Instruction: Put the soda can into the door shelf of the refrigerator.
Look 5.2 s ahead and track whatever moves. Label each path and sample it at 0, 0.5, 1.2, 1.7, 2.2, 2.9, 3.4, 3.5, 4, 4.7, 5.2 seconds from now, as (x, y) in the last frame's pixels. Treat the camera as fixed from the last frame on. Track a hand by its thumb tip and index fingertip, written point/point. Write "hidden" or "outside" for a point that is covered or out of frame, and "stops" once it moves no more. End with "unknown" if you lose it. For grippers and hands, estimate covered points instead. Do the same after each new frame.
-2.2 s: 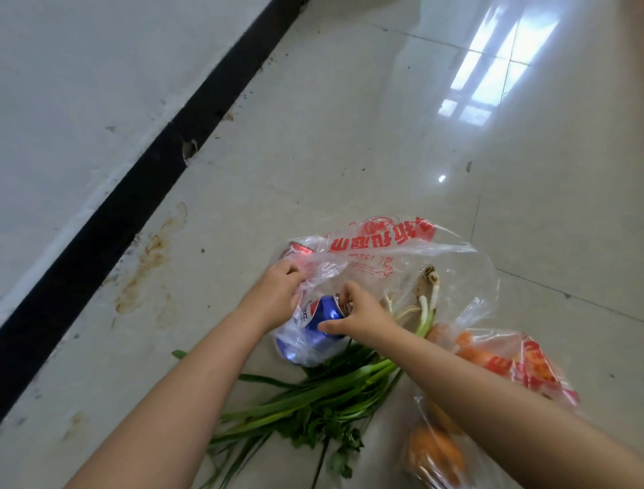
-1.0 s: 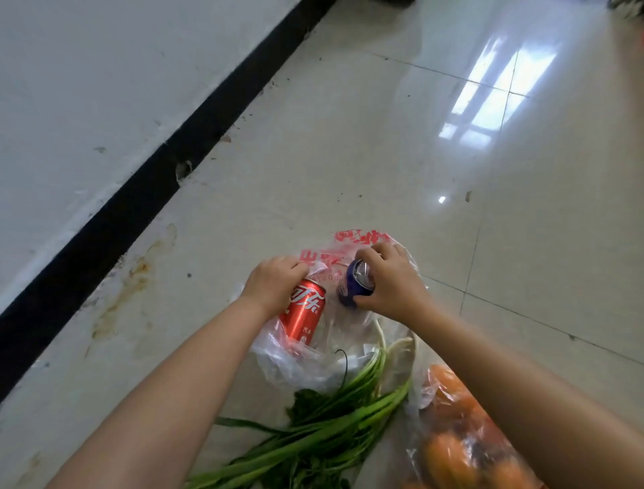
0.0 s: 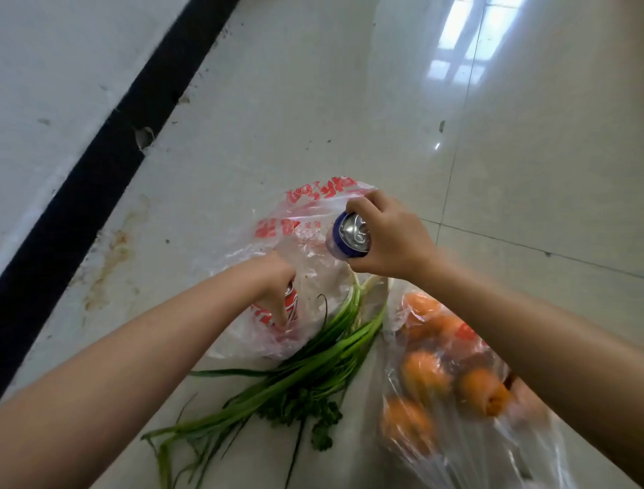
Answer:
blue Pepsi can: (349, 236) (384, 205) hidden hidden hidden hidden hidden hidden hidden hidden hidden
red Coca-Cola can: (280, 305) (283, 230) hidden hidden hidden hidden hidden hidden hidden hidden hidden
left hand: (291, 324)/(290, 278) (318, 284)/(291, 208) unknown
right hand: (353, 270)/(353, 223) (373, 236)/(380, 152) unknown

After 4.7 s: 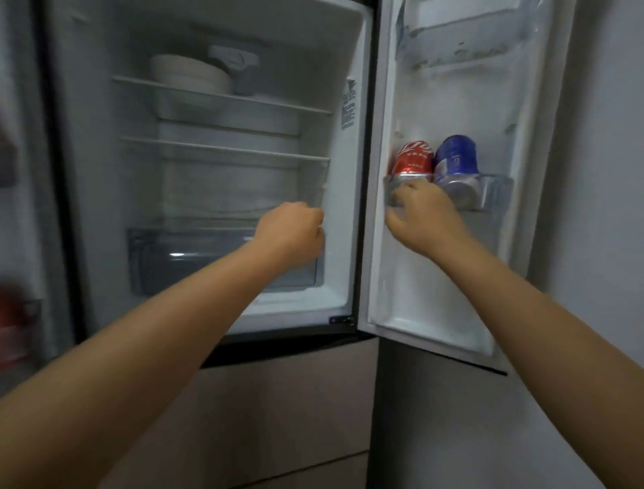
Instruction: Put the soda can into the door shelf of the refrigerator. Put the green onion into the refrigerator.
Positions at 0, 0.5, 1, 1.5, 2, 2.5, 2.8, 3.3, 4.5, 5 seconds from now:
right hand: (388, 205)/(393, 193) outside unknown

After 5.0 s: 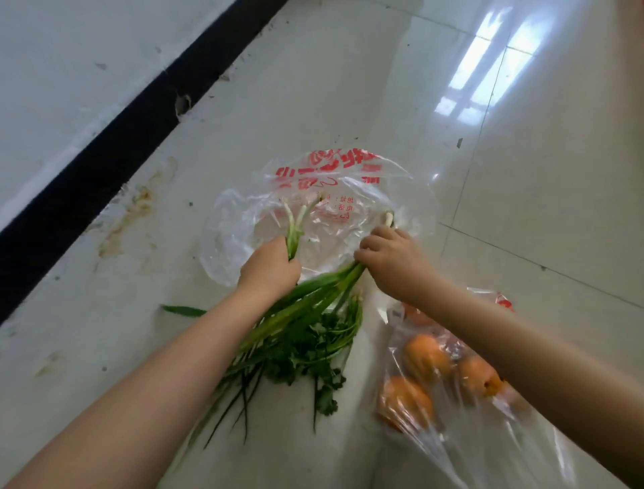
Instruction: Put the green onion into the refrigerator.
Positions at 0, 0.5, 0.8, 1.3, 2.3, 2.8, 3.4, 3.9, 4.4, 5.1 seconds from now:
bunch of thin green onions: (282, 277) (263, 271) (271, 253) hidden hidden hidden hidden hidden hidden hidden
bunch of long thick green onions: (307, 300) (298, 291) (354, 302) hidden hidden hidden hidden hidden hidden hidden
left hand: (294, 251)/(292, 258) (276, 251)/(276, 247) (280, 204)/(282, 200) unknown
right hand: (370, 277)/(360, 265) (350, 230)/(343, 221) (372, 220)/(365, 215) unknown

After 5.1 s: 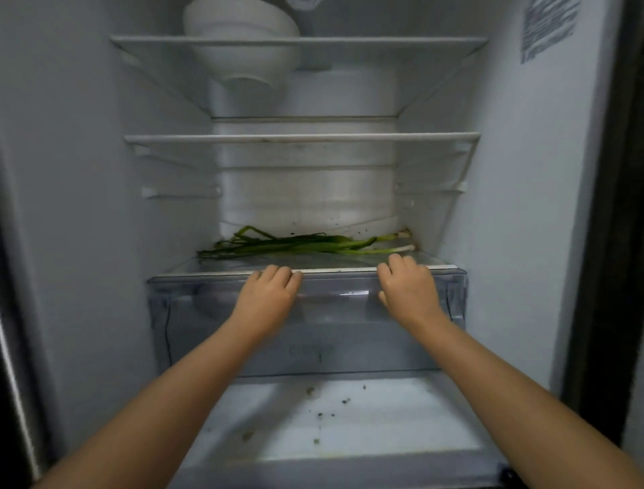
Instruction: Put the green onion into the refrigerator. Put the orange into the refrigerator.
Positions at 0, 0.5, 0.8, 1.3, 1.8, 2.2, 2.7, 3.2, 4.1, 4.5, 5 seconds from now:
clear crisper drawer: (310, 325) (326, 394) (342, 439) (323, 438) stops
left hand: (269, 341)/(281, 299) (229, 409)/(273, 349) (228, 472)/(281, 380) unknown
right hand: (397, 332)/(393, 301) (455, 379)/(446, 344) (491, 413)/(489, 386) unknown

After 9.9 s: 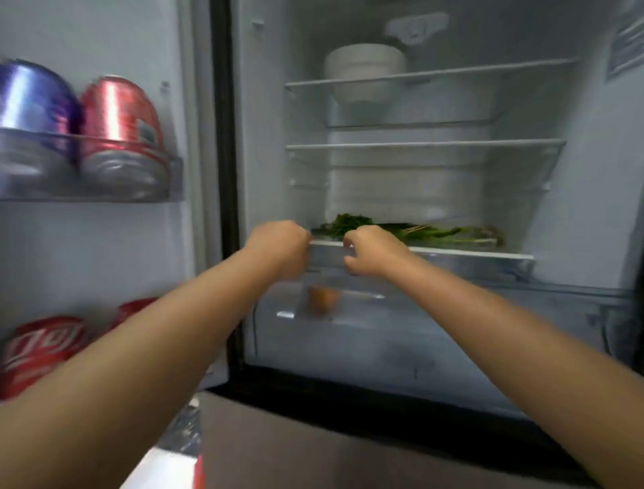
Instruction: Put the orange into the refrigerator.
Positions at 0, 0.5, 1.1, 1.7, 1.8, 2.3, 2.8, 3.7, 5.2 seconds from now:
left hand: (303, 245)/(297, 241) outside unknown
right hand: (349, 253)/(348, 243) outside unknown

